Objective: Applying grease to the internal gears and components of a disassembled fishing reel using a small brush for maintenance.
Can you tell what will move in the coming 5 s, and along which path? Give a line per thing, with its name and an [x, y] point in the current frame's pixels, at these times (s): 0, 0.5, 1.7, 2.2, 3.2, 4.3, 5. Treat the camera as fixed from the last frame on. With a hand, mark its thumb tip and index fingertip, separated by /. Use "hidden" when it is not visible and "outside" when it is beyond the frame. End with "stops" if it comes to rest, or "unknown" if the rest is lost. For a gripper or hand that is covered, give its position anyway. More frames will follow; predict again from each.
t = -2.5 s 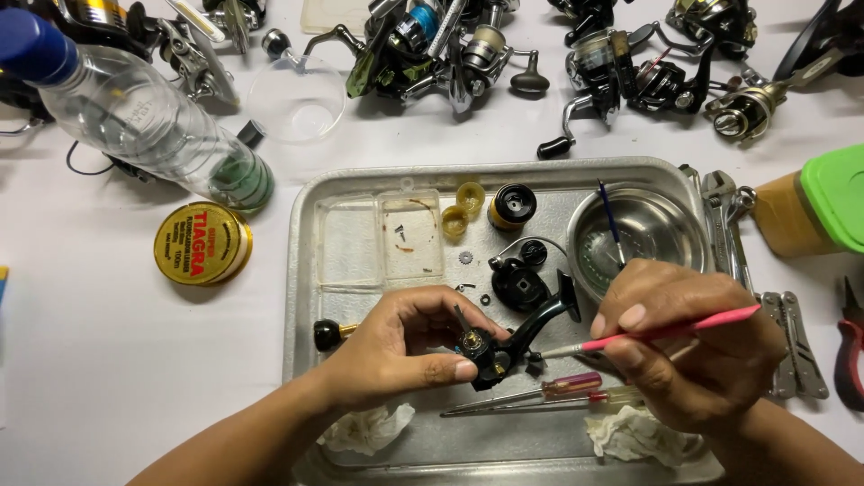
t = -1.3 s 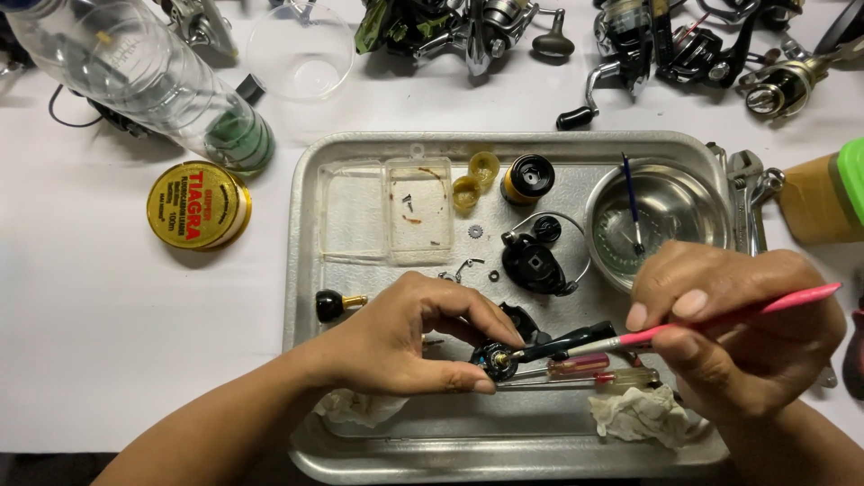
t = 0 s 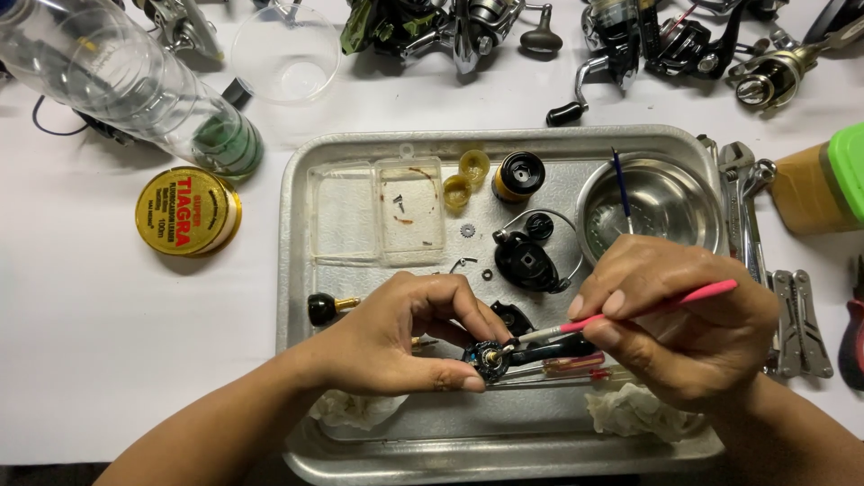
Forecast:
black fishing reel body: [497, 358] [497, 358] [494, 354] [497, 366] [501, 379] [505, 379] [501, 364]
small pink-handled brush: [614, 316] [607, 316] [627, 369] [621, 350] [602, 332] [605, 324] [630, 354]
left hand: [478, 386]/[482, 341] [479, 389]/[483, 342] [480, 382]/[486, 341] [481, 390]/[496, 352] [485, 397]/[501, 359] [482, 394]/[500, 358] [486, 377]/[496, 347]
right hand: [590, 326]/[613, 309] [578, 328]/[603, 311] [582, 373]/[617, 367] [589, 356]/[613, 346] [580, 361]/[603, 314] [585, 340]/[604, 309] [585, 365]/[619, 353]

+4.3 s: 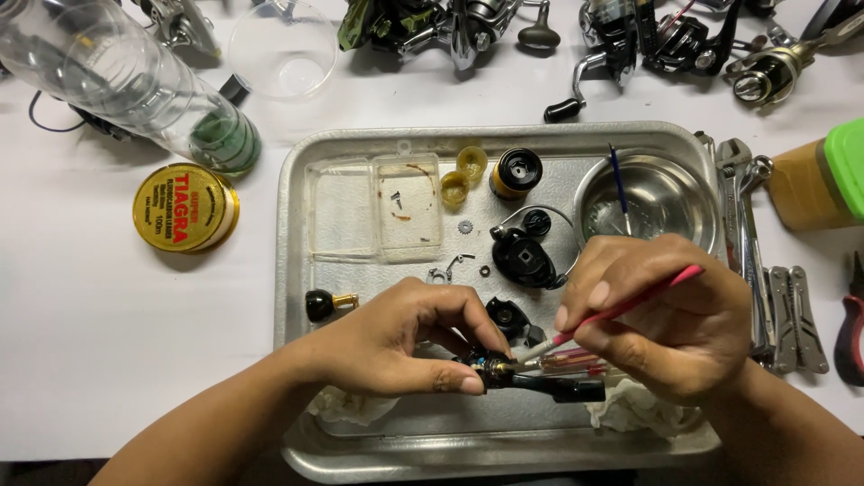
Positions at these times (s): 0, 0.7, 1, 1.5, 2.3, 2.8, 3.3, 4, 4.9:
black fishing reel body: [502, 373] [498, 358] [495, 357] [494, 356] [496, 357] [498, 359] [500, 361] [499, 360] [498, 338]
small pink-handled brush: [601, 317] [626, 347] [618, 371] [613, 373] [612, 334] [613, 320] [606, 320] [610, 316] [644, 288]
left hand: [480, 387]/[497, 352] [483, 372]/[494, 341] [482, 374]/[494, 341] [481, 373]/[493, 341] [480, 365]/[491, 337] [481, 368]/[496, 335] [481, 368]/[499, 337] [480, 365]/[499, 337] [478, 354]/[466, 324]
right hand: [582, 334]/[600, 303] [581, 358]/[615, 346] [561, 378]/[598, 368] [559, 382]/[594, 371] [572, 338]/[597, 332] [585, 331]/[606, 312] [575, 329]/[593, 314] [583, 323]/[601, 308] [626, 294]/[662, 281]

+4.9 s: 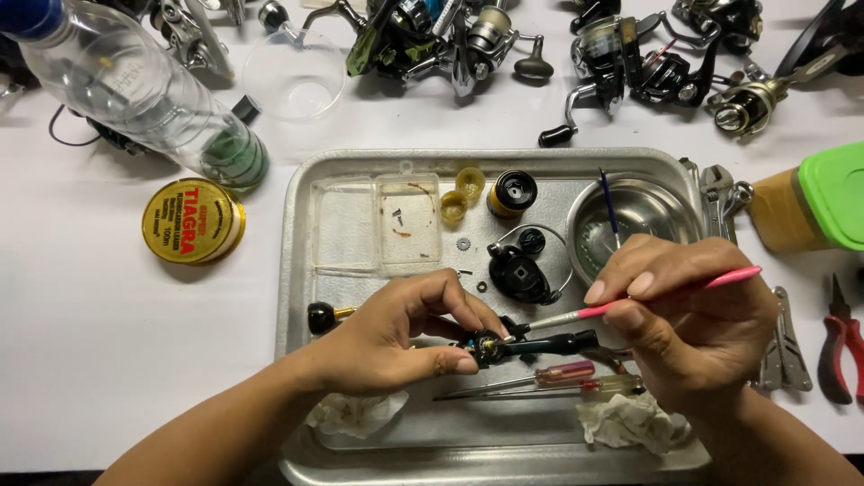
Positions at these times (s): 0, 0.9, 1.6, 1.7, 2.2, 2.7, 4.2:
small pink-handled brush: [632, 301] [605, 319] [601, 314] [593, 316] [606, 315] [599, 327] [593, 316]
left hand: [476, 363]/[465, 335] [479, 355]/[454, 318] [479, 357]/[454, 319] [479, 355]/[451, 317] [478, 351]/[453, 315] [475, 343]/[451, 308] [480, 358]/[449, 317]
right hand: [616, 306]/[649, 295] [577, 331]/[609, 307] [570, 326]/[599, 305] [560, 327]/[586, 307] [574, 327]/[603, 306] [568, 332]/[591, 318] [564, 325]/[587, 312]

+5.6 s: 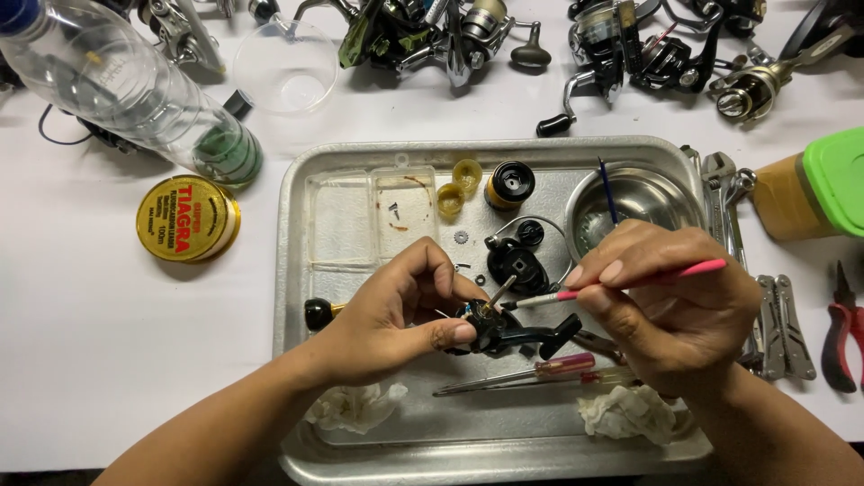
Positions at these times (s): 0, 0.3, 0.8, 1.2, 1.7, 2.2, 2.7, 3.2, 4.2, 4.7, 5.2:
black fishing reel body: [494, 333] [494, 334] [490, 331] [489, 331] [454, 294] [442, 261] [439, 245] [442, 245] [467, 254] [477, 271] [486, 294]
small pink-handled brush: [614, 285] [591, 311] [597, 318] [579, 317] [657, 275] [665, 268] [652, 276] [646, 284] [628, 274] [633, 281] [629, 283]
left hand: [469, 328]/[441, 298] [470, 330]/[440, 296] [472, 336]/[437, 298] [474, 342]/[433, 295] [431, 266]/[406, 247] [407, 239]/[396, 227] [402, 230]/[419, 196] [411, 243]/[413, 214] [438, 272]/[433, 234] [447, 290]/[442, 249] [457, 316]/[451, 272]
right hand: [585, 289]/[611, 278] [554, 319]/[581, 309] [562, 326]/[586, 316] [547, 332]/[570, 318] [629, 277]/[668, 268] [636, 268]/[670, 259] [624, 277]/[655, 267] [611, 285]/[641, 277] [594, 279]/[620, 271] [592, 284]/[622, 280] [594, 285]/[618, 278]

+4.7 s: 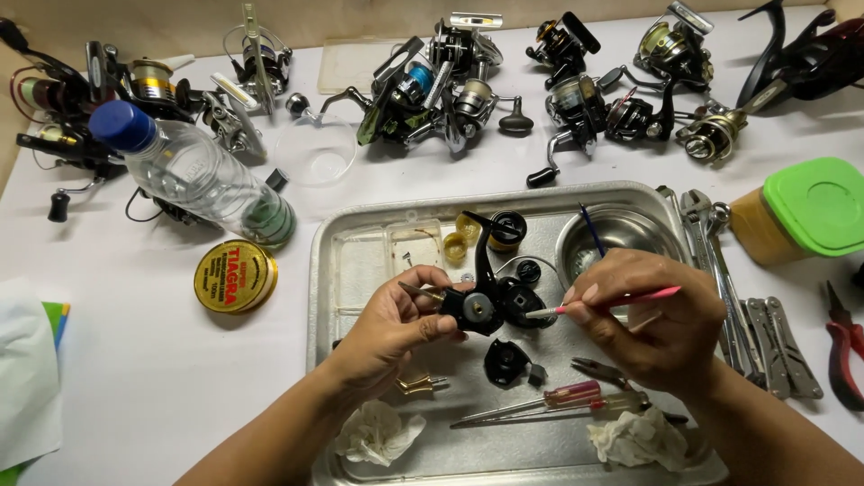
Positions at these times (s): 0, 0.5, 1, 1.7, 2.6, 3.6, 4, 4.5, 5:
black fishing reel body: [478, 305] [487, 324] [489, 327] [487, 326] [486, 353] [487, 355] [489, 359] stops
small pink-handled brush: [601, 302] [598, 304] [598, 305] [598, 308] [599, 314] [595, 339] [578, 349] [581, 347] [574, 333]
left hand: [453, 323]/[447, 288] [462, 345]/[456, 307] [465, 349]/[457, 311] [463, 340]/[460, 307] [467, 364]/[477, 331] [478, 380]/[474, 339] [482, 384]/[480, 349] [483, 384]/[486, 352] [486, 387]/[478, 356]
right hand: [568, 307]/[591, 301] [570, 308]/[588, 301] [567, 308]/[586, 303] [569, 311]/[588, 306] [579, 323]/[606, 307] [575, 346]/[603, 329] [557, 358]/[581, 345] [560, 354]/[582, 344] [557, 343]/[574, 332]

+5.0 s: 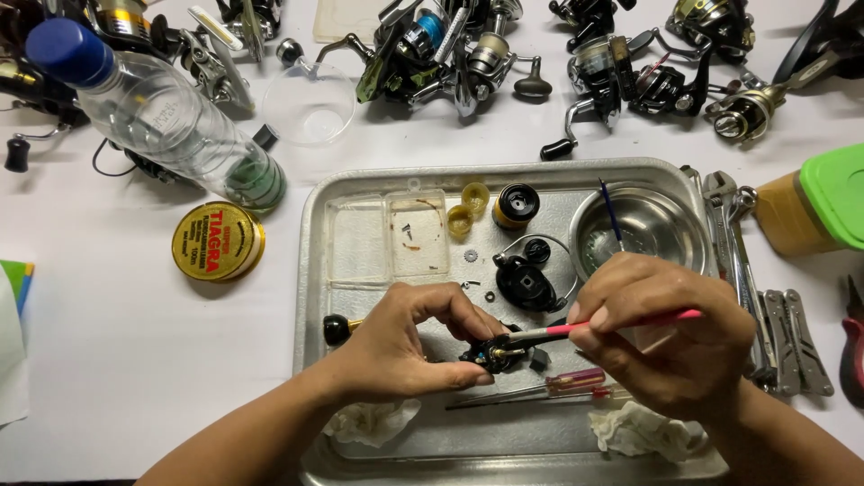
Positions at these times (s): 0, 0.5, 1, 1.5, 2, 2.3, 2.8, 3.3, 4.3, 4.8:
small pink-handled brush: [598, 325] [593, 325] [594, 316] [601, 322] [608, 341] [602, 354] [597, 366] [606, 354] [614, 326] [610, 337]
right hand: [577, 335]/[599, 324] [572, 335]/[594, 324] [577, 326]/[595, 312] [582, 329]/[601, 317] [582, 346]/[600, 335] [574, 360]/[598, 350] [566, 375]/[594, 362] [577, 355]/[600, 352] [584, 329]/[613, 319] [579, 343]/[606, 334]

